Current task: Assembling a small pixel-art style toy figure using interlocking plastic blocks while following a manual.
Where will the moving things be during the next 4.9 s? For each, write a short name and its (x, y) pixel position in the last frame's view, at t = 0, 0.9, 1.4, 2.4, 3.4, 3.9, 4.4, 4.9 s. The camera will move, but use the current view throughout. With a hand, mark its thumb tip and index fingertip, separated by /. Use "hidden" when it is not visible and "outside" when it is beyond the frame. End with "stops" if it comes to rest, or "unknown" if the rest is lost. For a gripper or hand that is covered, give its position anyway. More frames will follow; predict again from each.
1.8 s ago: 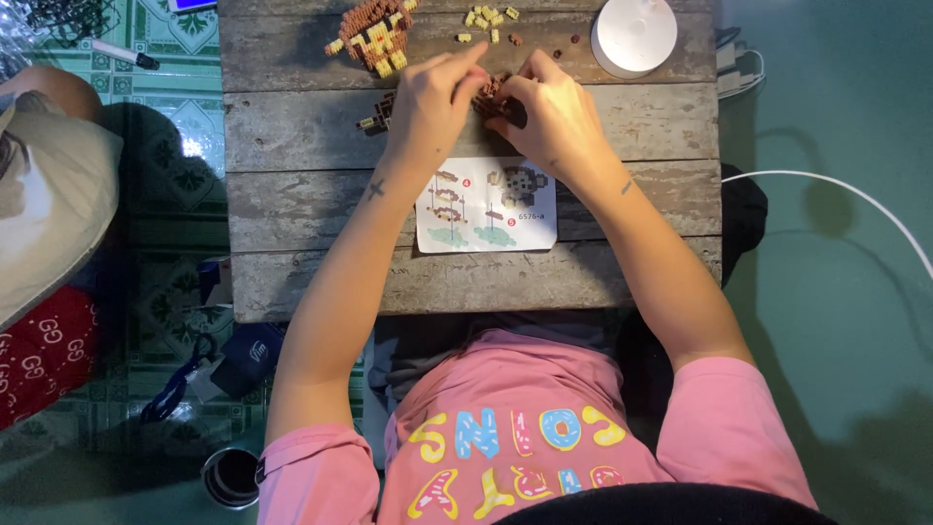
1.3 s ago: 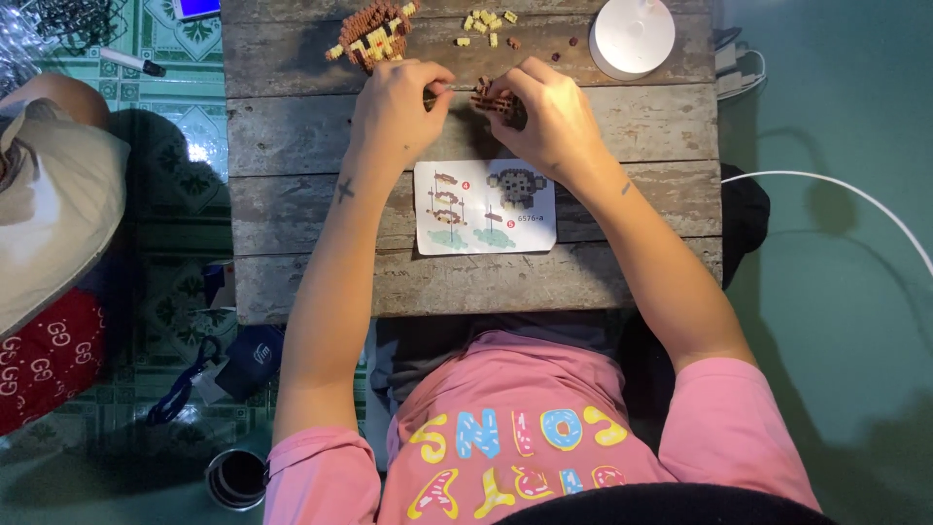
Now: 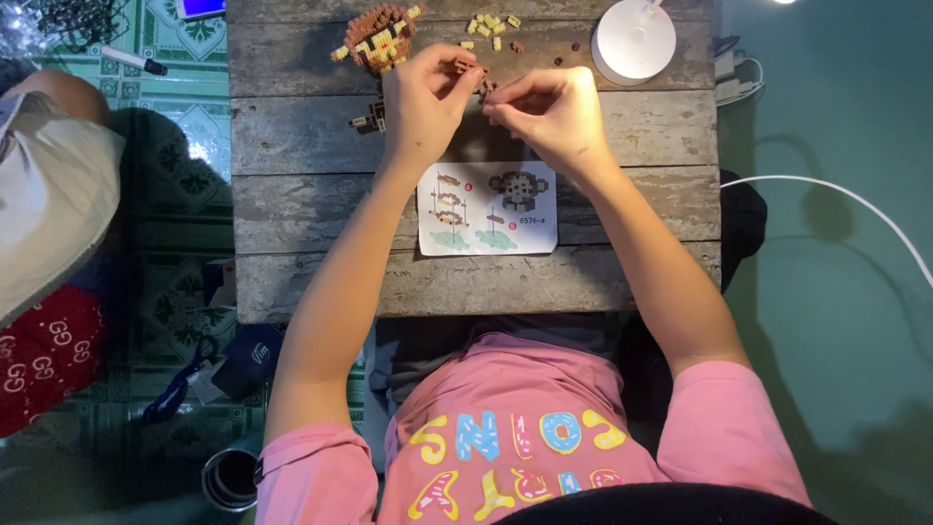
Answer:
small brown brick piece: (466, 66) (497, 84) (475, 64) (494, 84) (498, 79) (492, 69) (505, 82) (508, 84)
left hand: (479, 72)/(478, 64) (493, 90)/(499, 77) (476, 76)/(480, 67) (491, 88)/(497, 82) (491, 83)/(498, 66) (488, 79)/(487, 61) (500, 91)/(506, 70) (501, 91)/(506, 73)
right hand: (487, 106)/(491, 107) (504, 89)/(511, 91) (487, 115)/(490, 113) (500, 88)/(507, 87) (502, 84)/(507, 86) (502, 114)/(501, 98) (508, 82)/(508, 86) (511, 87)/(512, 91)

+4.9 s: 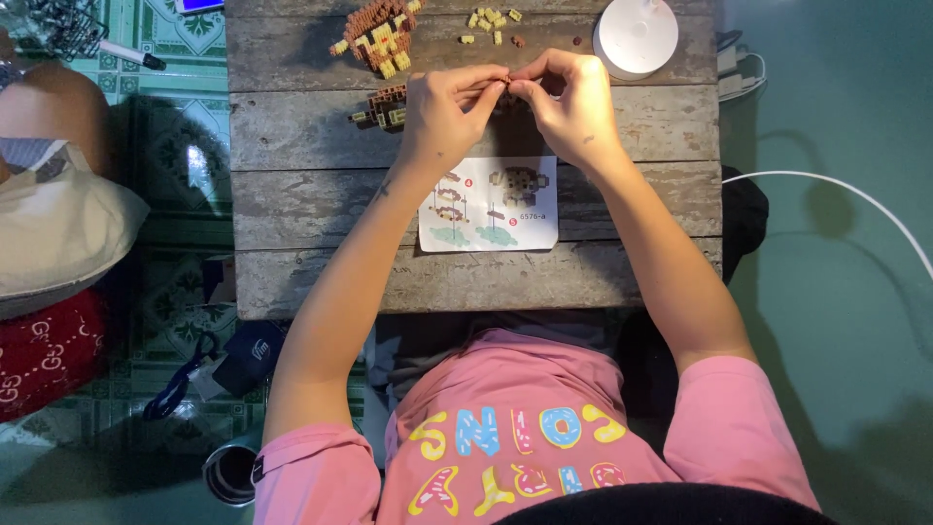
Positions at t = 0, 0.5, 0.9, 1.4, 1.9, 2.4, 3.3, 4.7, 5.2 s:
right hand: (512, 82)/(513, 87) (513, 81)/(518, 89) (518, 81)/(525, 88) (515, 68)/(516, 73) (517, 74)/(521, 80) (513, 70)/(516, 57) (513, 78)/(518, 83) (512, 81)/(511, 81) (531, 74)/(519, 66)

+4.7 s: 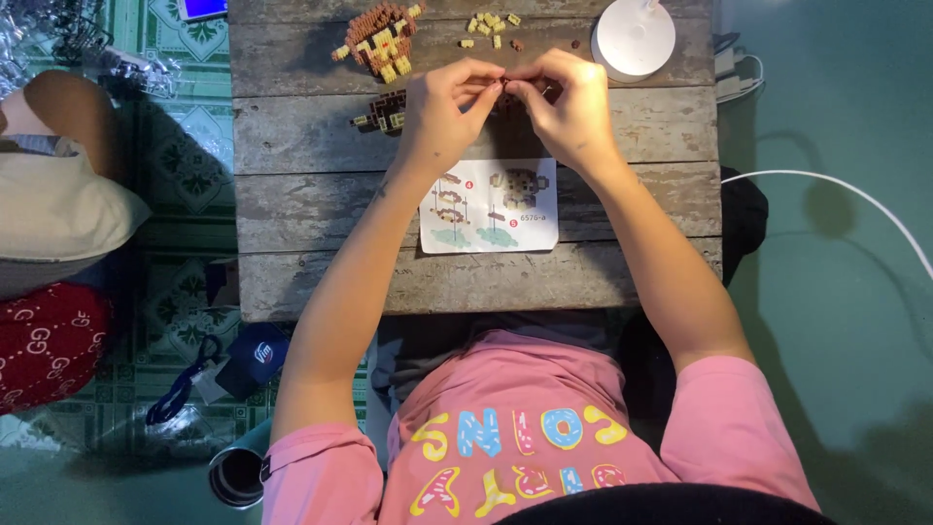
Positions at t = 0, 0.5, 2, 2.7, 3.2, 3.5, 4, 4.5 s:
brown and yellow ring-shaped block assembly: (389, 112) (389, 112) (446, 93) (465, 68) (490, 42) (491, 43) (489, 53) (484, 51)
small brown brick piece: (504, 80) (520, 73) (480, 93) hidden hidden hidden hidden hidden
left hand: (501, 90)/(506, 70) (500, 93)/(501, 76) (469, 105)/(477, 80) (485, 90)/(467, 53) (499, 81)/(498, 68) (501, 83)/(500, 64) (500, 93)/(500, 77) (494, 84)/(487, 57)
right hand: (510, 83)/(509, 83) (529, 76)/(517, 68) (485, 98)/(483, 91) (495, 88)/(499, 84) (499, 85)/(511, 80) (497, 86)/(507, 69) (499, 96)/(506, 82) (497, 90)/(500, 77)

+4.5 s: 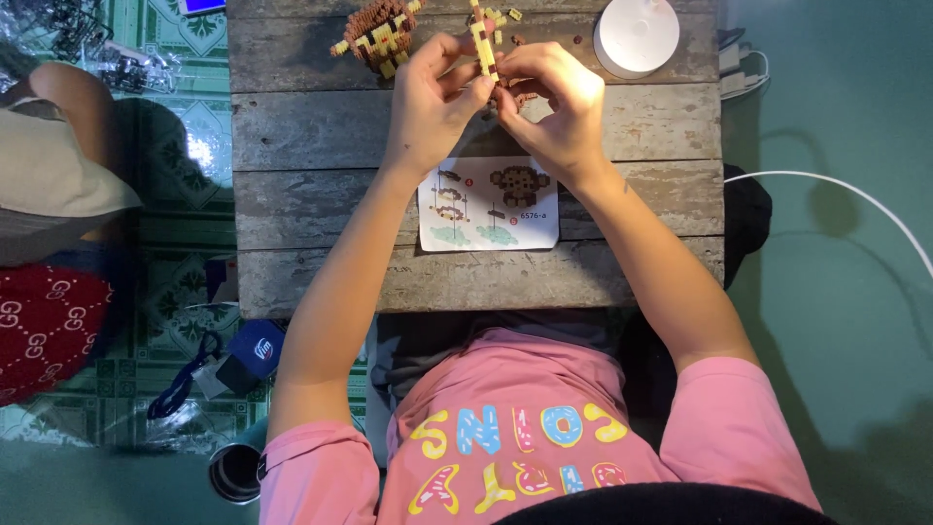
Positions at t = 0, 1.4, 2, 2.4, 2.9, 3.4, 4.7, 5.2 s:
brown and yellow ring-shaped block assembly: (484, 47) (471, 64) (463, 73) (459, 64) (436, 49) (462, 60) (432, 37) (433, 36)
left hand: (495, 81)/(488, 53) (474, 91)/(449, 91) (504, 88)/(493, 60) (494, 67)/(488, 64) (469, 52)/(468, 52) (485, 68)/(488, 68) (457, 41)/(457, 38) (452, 39)/(458, 39)
right hand: (498, 86)/(501, 73) (507, 77)/(515, 61) (501, 80)/(506, 66) (504, 70)/(507, 70) (491, 87)/(496, 91) (500, 68)/(502, 66) (474, 73)/(488, 71) (537, 37)/(510, 29)

